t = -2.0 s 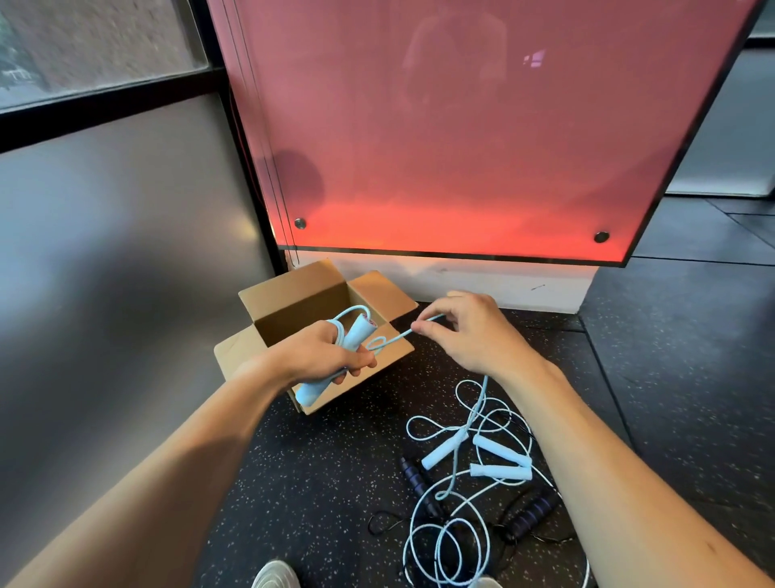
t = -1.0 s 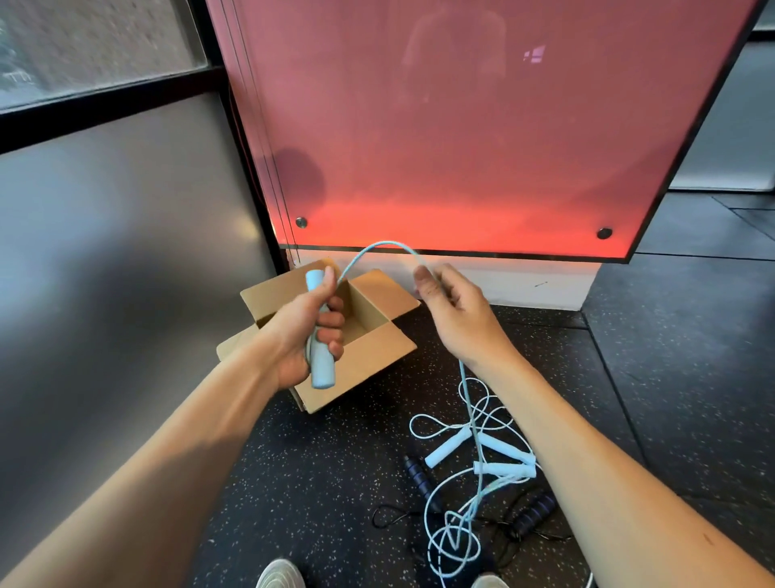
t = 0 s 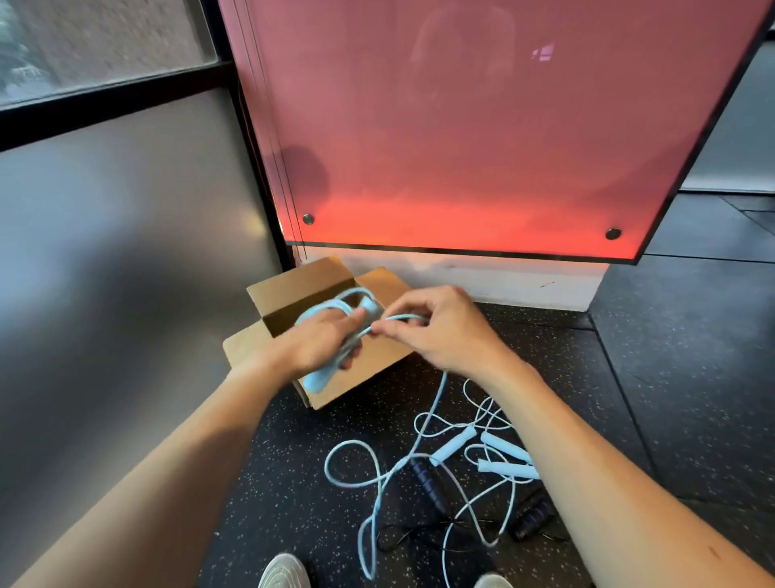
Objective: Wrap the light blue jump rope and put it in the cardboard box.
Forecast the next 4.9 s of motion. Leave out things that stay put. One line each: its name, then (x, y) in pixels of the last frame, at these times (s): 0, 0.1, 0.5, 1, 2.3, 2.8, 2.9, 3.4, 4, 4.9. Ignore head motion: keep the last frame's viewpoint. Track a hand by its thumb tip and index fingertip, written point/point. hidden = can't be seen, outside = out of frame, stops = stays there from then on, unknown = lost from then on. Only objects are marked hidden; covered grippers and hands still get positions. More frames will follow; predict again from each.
light blue jump rope: (341, 333) (352, 366) (300, 266) (336, 378) (314, 275) (351, 300) (351, 298) (275, 270) (262, 274) (258, 278)
left hand: (363, 302)/(365, 348) (382, 312)/(379, 375) (277, 231)/(314, 219) (368, 316)/(362, 380) (354, 269)/(347, 286) (385, 337)/(367, 334) (384, 330)/(366, 331) (320, 271)/(304, 269) (305, 272)/(286, 270) (301, 277)/(279, 273)
right hand: (373, 326)/(389, 329) (386, 309)/(418, 311) (388, 321)/(406, 353) (383, 336)/(398, 338) (385, 315)/(368, 315) (405, 312)/(402, 338) (414, 312)/(405, 334) (499, 318)/(501, 362) (450, 319)/(457, 337) (471, 282)/(476, 315)

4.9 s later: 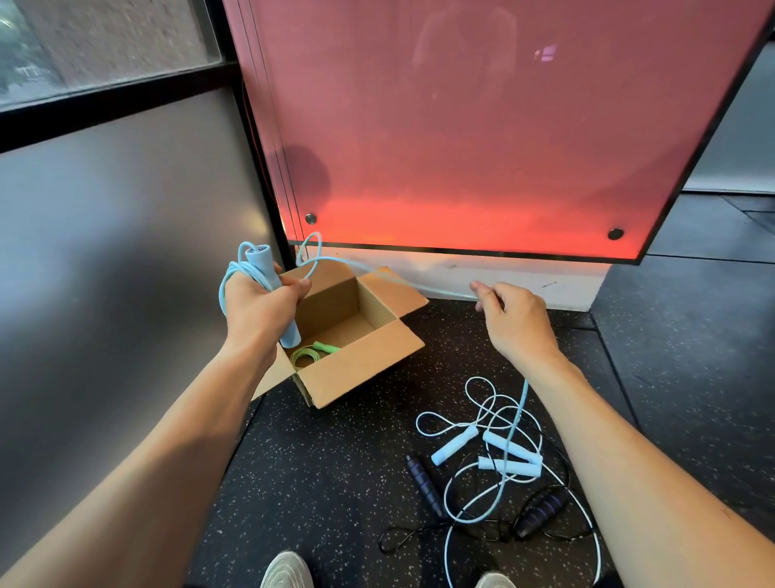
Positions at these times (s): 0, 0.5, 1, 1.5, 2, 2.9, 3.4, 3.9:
light blue jump rope: (264, 276) (276, 281) (306, 297) (300, 289) (324, 310) (323, 282) (356, 307) (335, 332)
left hand: (306, 276)/(284, 271) (317, 283)/(298, 279) (340, 309)/(332, 306) (341, 290)/(320, 279) (344, 250)/(341, 286) (331, 268)/(344, 301) (357, 264)/(387, 283) (357, 308)/(360, 349)
right hand: (475, 281)/(480, 314) (470, 273)/(472, 295) (487, 268)/(493, 311) (469, 376)/(468, 355) (382, 332)/(385, 351) (362, 353)/(372, 383) (397, 299)/(388, 312) (383, 322)/(379, 333)

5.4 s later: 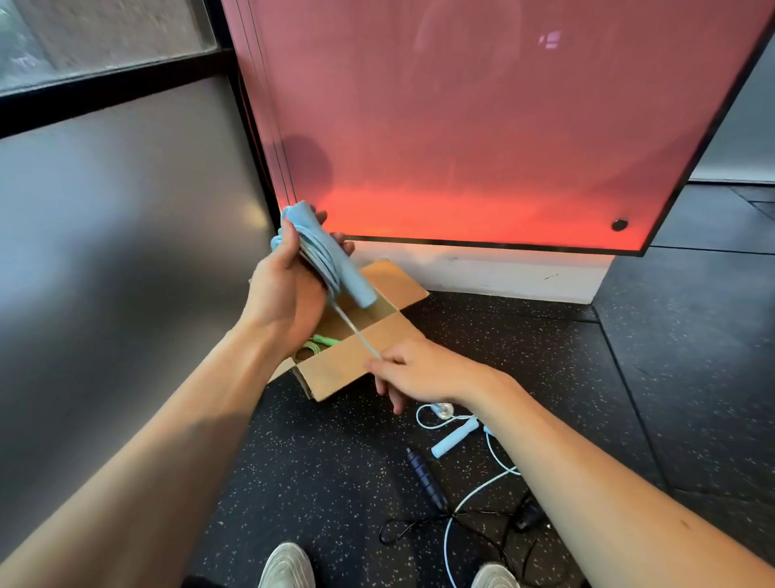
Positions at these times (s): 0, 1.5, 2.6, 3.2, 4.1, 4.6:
light blue jump rope: (321, 257) (361, 327) (383, 292) (385, 340) (338, 322) (342, 324)
left hand: (294, 223)/(333, 224) (359, 275)/(383, 319) (374, 280)/(394, 288) (332, 385)/(337, 388) (327, 326)/(326, 328) (327, 326)/(325, 330)
right hand: (365, 359)/(380, 393) (372, 308)/(383, 306) (386, 315)/(405, 258) (387, 338)/(394, 298) (340, 320)/(341, 325) (338, 318)/(342, 328)

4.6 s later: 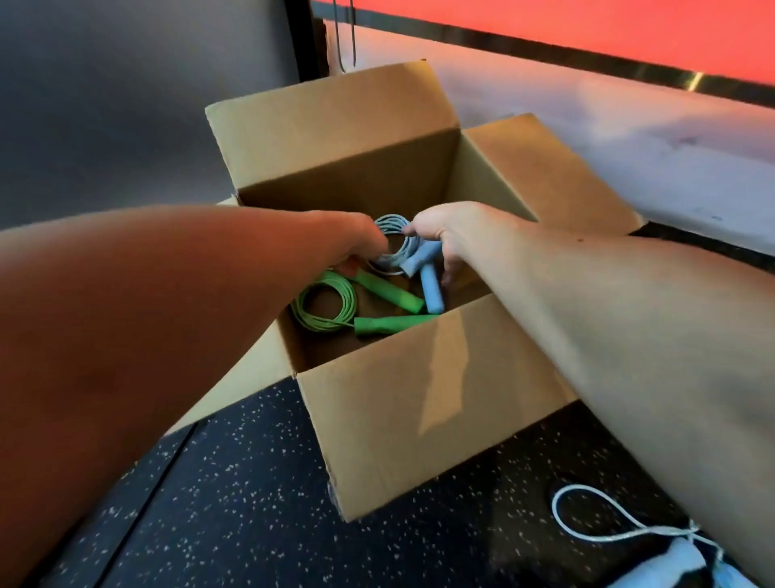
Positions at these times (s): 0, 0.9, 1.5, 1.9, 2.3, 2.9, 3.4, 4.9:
light blue jump rope: (666, 546) (666, 546) (704, 554) outside hidden hidden hidden hidden
left hand: (377, 249)/(372, 257) (742, 523)/(714, 541) outside/(685, 565) unknown
right hand: (403, 236)/(409, 260) outside outside/(745, 572) unknown

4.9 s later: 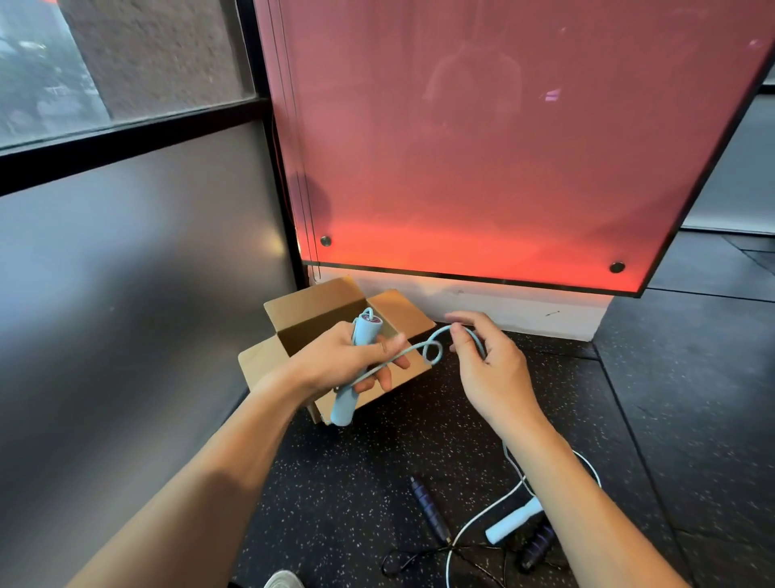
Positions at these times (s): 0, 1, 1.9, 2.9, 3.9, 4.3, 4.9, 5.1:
light blue jump rope: (361, 358) (365, 374) (370, 358) (376, 407) (389, 403) (347, 291) (384, 393) (379, 337)
black jump rope with navy handles: (472, 542) (472, 542) (472, 542) (472, 542) (462, 547) (458, 545) (425, 531) (431, 541)
left hand: (408, 340)/(403, 367) (419, 397)/(382, 398) (401, 332)/(396, 374) (408, 353)/(417, 407) (418, 345)/(433, 406) (318, 260)/(348, 250) (412, 336)/(413, 383) (367, 276)/(390, 295)
right hand: (456, 327)/(443, 328) (474, 308)/(466, 312) (400, 374)/(409, 376) (419, 356)/(444, 366) (430, 332)/(445, 356) (413, 412)/(419, 438) (422, 330)/(435, 371) (411, 368)/(417, 404)

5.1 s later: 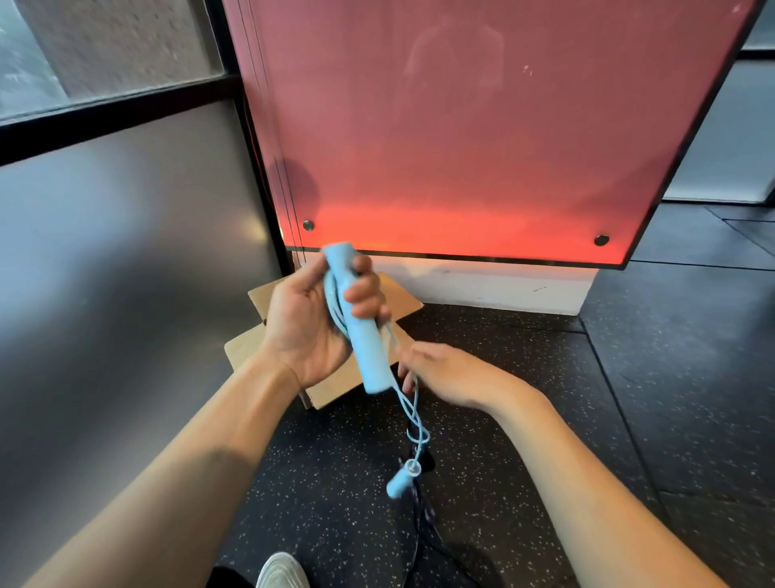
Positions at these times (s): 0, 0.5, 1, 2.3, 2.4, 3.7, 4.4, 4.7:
light blue jump rope: (354, 315) (303, 274) (367, 380) (334, 342) (326, 339) (327, 310) (312, 301) (336, 328)
black jump rope with navy handles: (424, 515) (407, 491) (411, 466) (412, 469) (411, 471) (399, 484) (414, 479) (414, 479)
left hand: (341, 254)/(364, 272) (254, 244)/(294, 229) (415, 356)/(407, 374) (346, 301)/(345, 306) (332, 294)/(332, 299) (309, 251)/(300, 272) (285, 249)/(279, 266) (344, 275)/(331, 288)
right hand: (393, 348)/(402, 383) (400, 321)/(407, 354) (413, 309)/(406, 342) (448, 312)/(465, 353) (466, 293)/(484, 338) (370, 393)/(373, 380) (486, 329)/(479, 359) (492, 310)/(502, 295)

